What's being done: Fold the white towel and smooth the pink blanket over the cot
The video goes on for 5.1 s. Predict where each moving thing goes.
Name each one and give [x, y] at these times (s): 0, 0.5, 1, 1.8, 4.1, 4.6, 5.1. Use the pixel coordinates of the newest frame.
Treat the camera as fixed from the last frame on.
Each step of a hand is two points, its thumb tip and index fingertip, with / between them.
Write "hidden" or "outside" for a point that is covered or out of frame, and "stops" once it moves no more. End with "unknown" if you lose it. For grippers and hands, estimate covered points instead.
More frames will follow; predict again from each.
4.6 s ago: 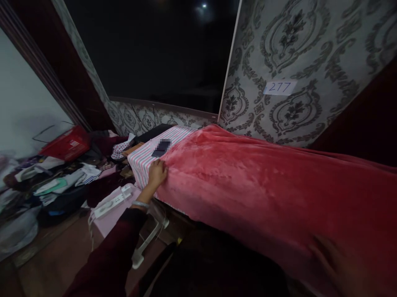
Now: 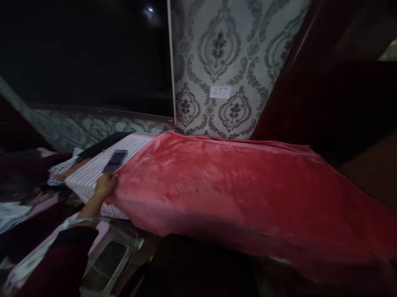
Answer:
pink plush blanket: [226, 191] [231, 184] [227, 179] [216, 166] [230, 177] stops
left hand: [118, 175]/[118, 181] [133, 167]/[131, 170] [139, 158]/[137, 160] [172, 149]/[171, 149] [164, 136]/[159, 134] [151, 145]/[150, 144] [147, 146]/[145, 145]

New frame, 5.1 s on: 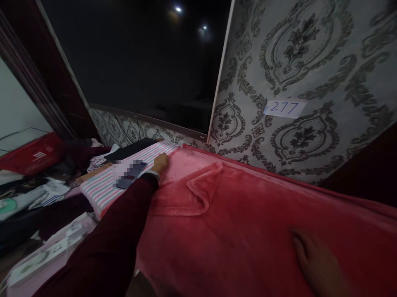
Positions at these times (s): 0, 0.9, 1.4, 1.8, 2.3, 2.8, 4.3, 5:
pink plush blanket: [276, 243] [276, 236] [275, 229] [272, 230] [282, 243] [295, 282] [251, 256] [243, 230]
left hand: [170, 159]/[169, 157] [191, 151]/[188, 151] [181, 152]/[179, 148] [189, 162]/[186, 156] [152, 205]/[153, 192] [139, 192]/[138, 191] [179, 193]/[179, 178] unknown

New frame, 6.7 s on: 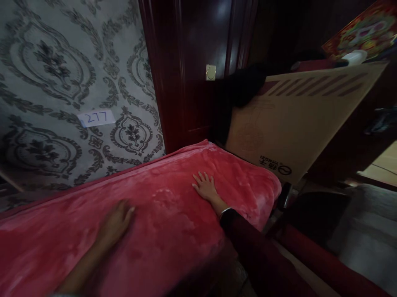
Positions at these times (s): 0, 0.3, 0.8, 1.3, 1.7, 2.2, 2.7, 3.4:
pink plush blanket: [127, 227] [128, 217] [133, 215] [133, 216] [132, 217] [135, 215] [131, 222] [126, 213]
right hand: [192, 185]/[193, 176] [197, 182]/[195, 175] [236, 158]/[236, 160] [251, 161]/[250, 161] [237, 158]/[238, 157] [213, 156]/[213, 152] [221, 160]/[222, 157] [273, 177]/[273, 178]

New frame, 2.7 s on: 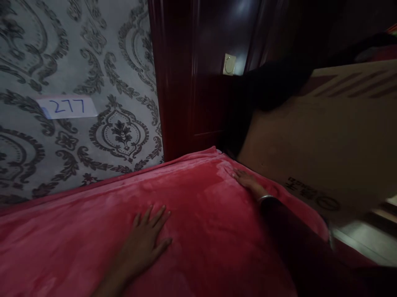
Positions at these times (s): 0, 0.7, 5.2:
pink plush blanket: [109, 252] [100, 243] outside
left hand: [168, 235]/[170, 211] [183, 262]/[186, 231] unknown
right hand: [233, 174]/[234, 169] [312, 210]/[310, 210] outside

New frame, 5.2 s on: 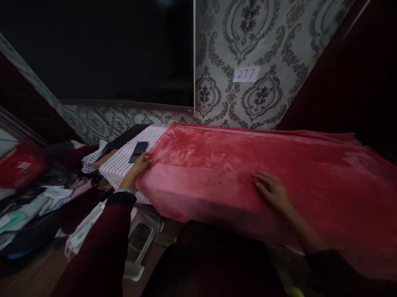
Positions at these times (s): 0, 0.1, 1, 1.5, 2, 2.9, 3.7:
left hand: [151, 160]/[151, 155] [152, 160]/[153, 156] [159, 175]/[158, 167] [141, 183]/[141, 185] [134, 187]/[138, 193] [129, 188]/[132, 196] [136, 173]/[136, 176]
right hand: [258, 182]/[254, 176] [246, 182]/[243, 175] [243, 186]/[240, 177] [243, 186]/[241, 177] [243, 187]/[240, 177] [238, 184]/[235, 175] [239, 181]/[236, 175]

